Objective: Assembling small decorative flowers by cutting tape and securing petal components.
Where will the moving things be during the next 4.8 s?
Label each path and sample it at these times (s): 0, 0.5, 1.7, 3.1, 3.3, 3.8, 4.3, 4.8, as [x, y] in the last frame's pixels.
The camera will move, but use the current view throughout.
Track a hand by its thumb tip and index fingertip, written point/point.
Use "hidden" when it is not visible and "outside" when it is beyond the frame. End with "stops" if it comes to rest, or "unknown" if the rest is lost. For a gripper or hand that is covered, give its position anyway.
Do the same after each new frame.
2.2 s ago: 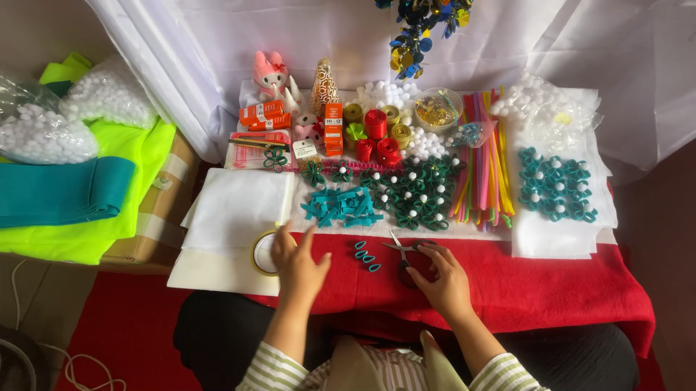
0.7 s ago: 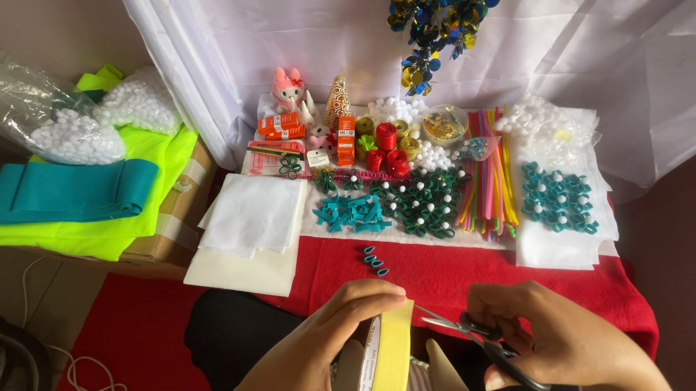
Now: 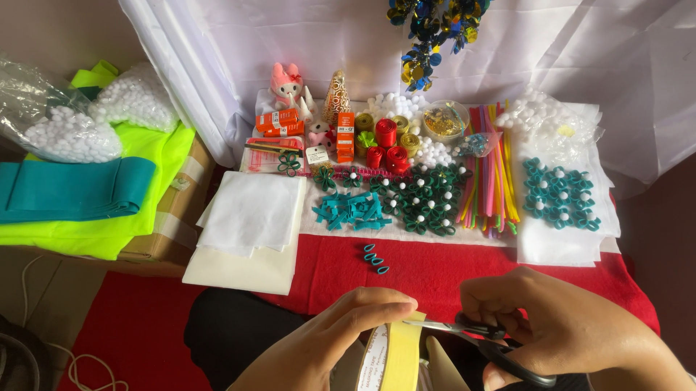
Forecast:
yellow tape roll: [393, 354] [392, 353] [390, 351] [311, 247] [300, 250] stops
black-handled scissors: [476, 339] [475, 337] [475, 335] [445, 286] [445, 289] [462, 280] [473, 285] [474, 297]
small yellow tape piece: hidden hidden hidden hidden hidden [396, 262] [422, 282] [417, 293]
left hand: outside/[412, 310] outside/[415, 312] outside/[414, 313] [329, 272]/[302, 200] [319, 275]/[297, 209] [334, 320]/[363, 238] [382, 354]/[391, 254] [404, 301]/[404, 287]
right hand: [481, 387]/[499, 337] [477, 387]/[495, 336] [467, 379]/[497, 338] [444, 304]/[452, 289] [436, 311]/[445, 294] [424, 296]/[441, 275] [429, 285]/[443, 279] [427, 295]/[445, 289]

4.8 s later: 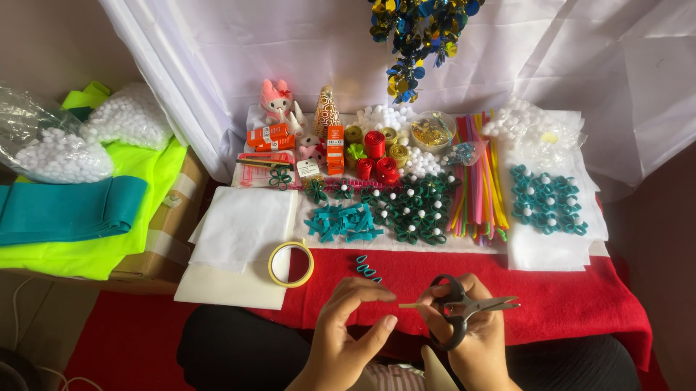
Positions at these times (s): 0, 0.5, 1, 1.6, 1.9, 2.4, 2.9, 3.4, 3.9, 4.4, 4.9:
black-handled scissors: [465, 308] [456, 315] [402, 333] [402, 332] [403, 332] [401, 317] [419, 269] stops
small yellow tape piece: [409, 306] [401, 307] [382, 298] [382, 297] [382, 295] [372, 285] [354, 281] [380, 291] [388, 296] [387, 307] [393, 314]
small yellow tape piece: hidden hidden hidden hidden hidden [386, 279] [402, 250] [396, 250] stops
left hand: [395, 316]/[395, 301] [390, 308]/[392, 310] [372, 304]/[381, 302] [372, 302]/[380, 301] [372, 300]/[382, 298] [370, 292]/[371, 291] [352, 298]/[356, 288] [370, 312]/[381, 296] [376, 311]/[384, 299] [376, 313]/[386, 309] [379, 317]/[391, 313]
right hand: [420, 307]/[437, 301] [414, 320]/[435, 305] [392, 370]/[397, 352] [388, 364]/[408, 354] [387, 361]/[408, 352] [381, 337]/[408, 334] [418, 286]/[430, 266] [404, 311]/[394, 288] [403, 319]/[395, 295] [405, 311]/[404, 298] [404, 313]/[402, 312]

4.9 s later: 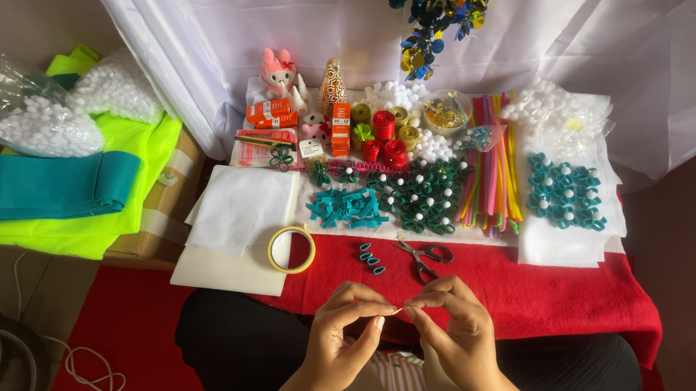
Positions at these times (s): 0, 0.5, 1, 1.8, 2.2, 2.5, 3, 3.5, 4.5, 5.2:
small yellow tape piece: [398, 311] [401, 310] [402, 308] [429, 298] [442, 301] [437, 303] [429, 264] [442, 256] [427, 266] [424, 273]
teal ribbon petal strip: hidden hidden hidden hidden hidden [341, 210] [395, 298] [413, 327] [403, 316] [397, 308]
left hand: [383, 315]/[396, 311] [386, 315]/[399, 311] [387, 314]/[400, 309] [370, 224]/[370, 219] [357, 216]/[360, 211] [346, 211]/[354, 206] [386, 307]/[400, 305] [408, 342]/[419, 339] [399, 324]/[396, 324] [394, 307]/[398, 301]
right hand: [409, 310]/[407, 308] [408, 312]/[405, 310] [410, 309]/[405, 303] [436, 305]/[437, 307] [449, 308]/[449, 314] [444, 309]/[444, 315] [430, 304]/[432, 271] [424, 314]/[445, 265] [424, 315]/[431, 274] [419, 315]/[429, 281]

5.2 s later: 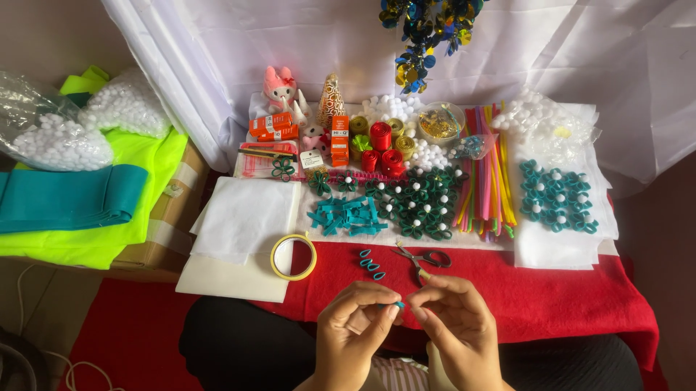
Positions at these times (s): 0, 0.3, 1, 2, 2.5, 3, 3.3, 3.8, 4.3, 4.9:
small yellow tape piece: [424, 274] [405, 306] [400, 310] [394, 306] hidden hidden hidden hidden hidden hidden
teal ribbon petal strip: [398, 306] [392, 304] [392, 306] [382, 308] [398, 311] [400, 313] [401, 311] [384, 281] stops
left hand: [395, 305]/[399, 299] [387, 307]/[391, 303] [390, 311]/[393, 305] [388, 308]/[389, 305] [393, 313]/[398, 312] [390, 315]/[400, 316] [388, 317]/[403, 316] [379, 290]/[379, 290] [380, 288]/[384, 287] [367, 278]/[368, 273]
right hand: [420, 314]/[429, 281] [421, 328]/[410, 311] [415, 326]/[405, 315] [404, 326]/[406, 324] [402, 320]/[404, 313] [403, 322]/[405, 311] [402, 325]/[403, 317] [421, 278]/[423, 263] [403, 248]/[403, 243] [402, 245]/[402, 245]

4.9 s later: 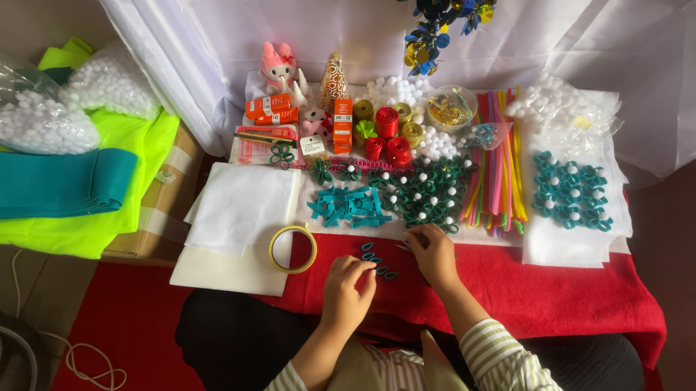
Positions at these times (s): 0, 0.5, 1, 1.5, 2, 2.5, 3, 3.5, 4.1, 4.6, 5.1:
small yellow tape piece: hidden hidden hidden hidden hidden [415, 328] [414, 323] [419, 326] [415, 327] [414, 315] [422, 286]
left hand: [372, 271]/[373, 266] [380, 290]/[390, 280] [409, 323]/[403, 320] [411, 329]/[409, 330] [406, 329]/[403, 329] [413, 333]/[414, 334] [412, 324]/[411, 323] [406, 338]/[415, 325] [414, 332]/[413, 335] [411, 316]/[411, 320] [402, 283]/[403, 285]
right hand: [408, 236]/[408, 235] [430, 323]/[400, 287] [432, 368]/[408, 315] [424, 384]/[414, 323] [418, 384]/[411, 323] [422, 340]/[422, 327] [421, 332]/[420, 327] [425, 328]/[425, 330] [424, 335]/[424, 336] [420, 324]/[416, 317] [429, 291]/[429, 291]

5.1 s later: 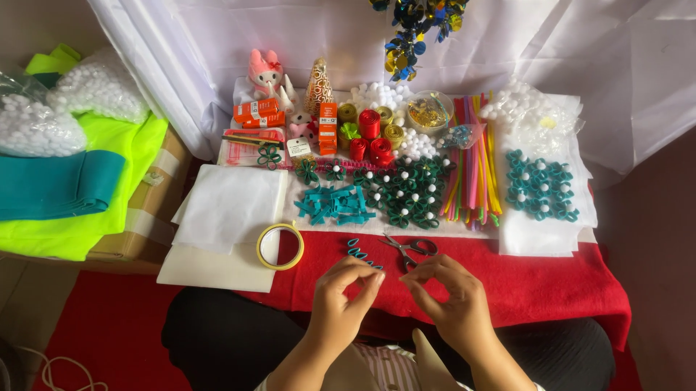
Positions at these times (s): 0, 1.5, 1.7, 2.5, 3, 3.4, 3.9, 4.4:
small yellow tape piece: [400, 279] [391, 309] [387, 307] [388, 303] [382, 299] [384, 305] [387, 311] [386, 312]
teal ribbon petal strip: [378, 267] [378, 302] [378, 305] [377, 303] [371, 301] [380, 309] stops
left hand: [381, 276]/[382, 278] [380, 305]/[387, 298] [380, 306]/[389, 303] [381, 304]/[390, 299] [379, 305]/[380, 298] [382, 309]/[381, 308] [385, 314]/[384, 312] [384, 316]/[385, 312]
right hand: [406, 282]/[406, 282] [401, 311]/[402, 309] [397, 308]/[395, 307] [396, 307]/[397, 301] [398, 306]/[395, 303] [393, 310]/[391, 310] stops

